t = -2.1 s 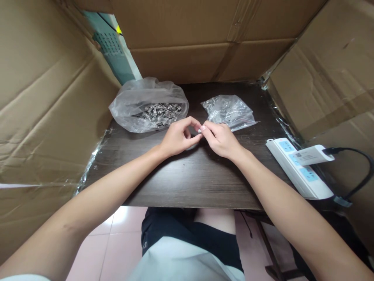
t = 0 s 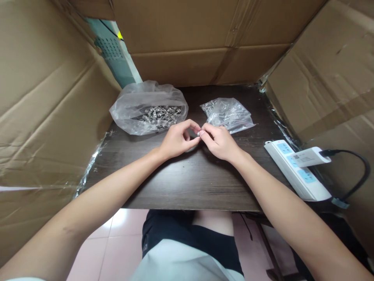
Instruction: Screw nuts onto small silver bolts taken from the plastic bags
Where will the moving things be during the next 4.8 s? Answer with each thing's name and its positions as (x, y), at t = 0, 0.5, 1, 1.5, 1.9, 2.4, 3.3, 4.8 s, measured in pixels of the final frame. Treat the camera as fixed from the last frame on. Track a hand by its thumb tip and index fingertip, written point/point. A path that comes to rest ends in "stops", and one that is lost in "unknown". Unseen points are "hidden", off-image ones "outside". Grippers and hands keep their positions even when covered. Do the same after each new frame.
small silver bolt: (199, 133) (199, 134) (199, 135) (199, 134) (199, 134) (199, 133) (184, 116) (204, 138)
small silver nut: (199, 133) (199, 134) (199, 135) (199, 134) (199, 134) (199, 133) (182, 117) hidden
left hand: (200, 138)/(200, 133) (201, 138)/(199, 133) (201, 139)/(200, 133) (201, 138)/(199, 133) (201, 139)/(198, 134) (201, 138)/(199, 133) (184, 121)/(180, 116) (204, 142)/(207, 138)
right hand: (200, 132)/(205, 140) (200, 129)/(205, 142) (200, 130)/(206, 142) (201, 131)/(203, 139) (200, 131)/(201, 138) (200, 131)/(204, 139) (239, 117)/(238, 128) (220, 123)/(217, 121)

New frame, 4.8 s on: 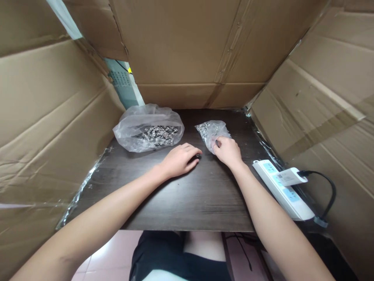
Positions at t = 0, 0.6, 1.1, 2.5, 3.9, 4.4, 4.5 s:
small silver bolt: (198, 157) (192, 152) (204, 157) (194, 145) (196, 149) stops
left hand: (198, 160)/(201, 156) (190, 153)/(189, 152) (201, 159)/(202, 158) (194, 146)/(192, 148) (196, 150)/(193, 152) stops
right hand: (212, 143)/(211, 141) (211, 143)/(211, 141) (210, 144)/(209, 143) (199, 145)/(197, 147) (218, 138)/(216, 137) (217, 139)/(215, 138) (217, 140)/(214, 139)

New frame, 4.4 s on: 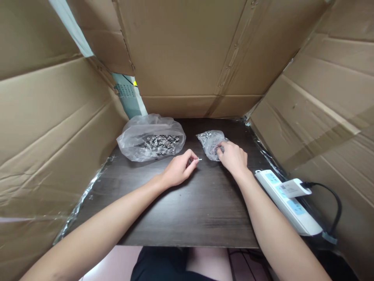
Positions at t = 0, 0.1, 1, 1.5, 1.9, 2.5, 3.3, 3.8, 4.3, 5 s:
small clear bag of nuts: (212, 144) (211, 144) (219, 145) stops
right hand: (219, 149)/(216, 147) (219, 149)/(216, 148) (200, 154)/(197, 155) (200, 155)/(197, 157) (199, 157)/(199, 160) (200, 159)/(196, 158) (199, 158)/(204, 167) (199, 157)/(203, 168) (199, 158)/(201, 167) (199, 158)/(198, 163)

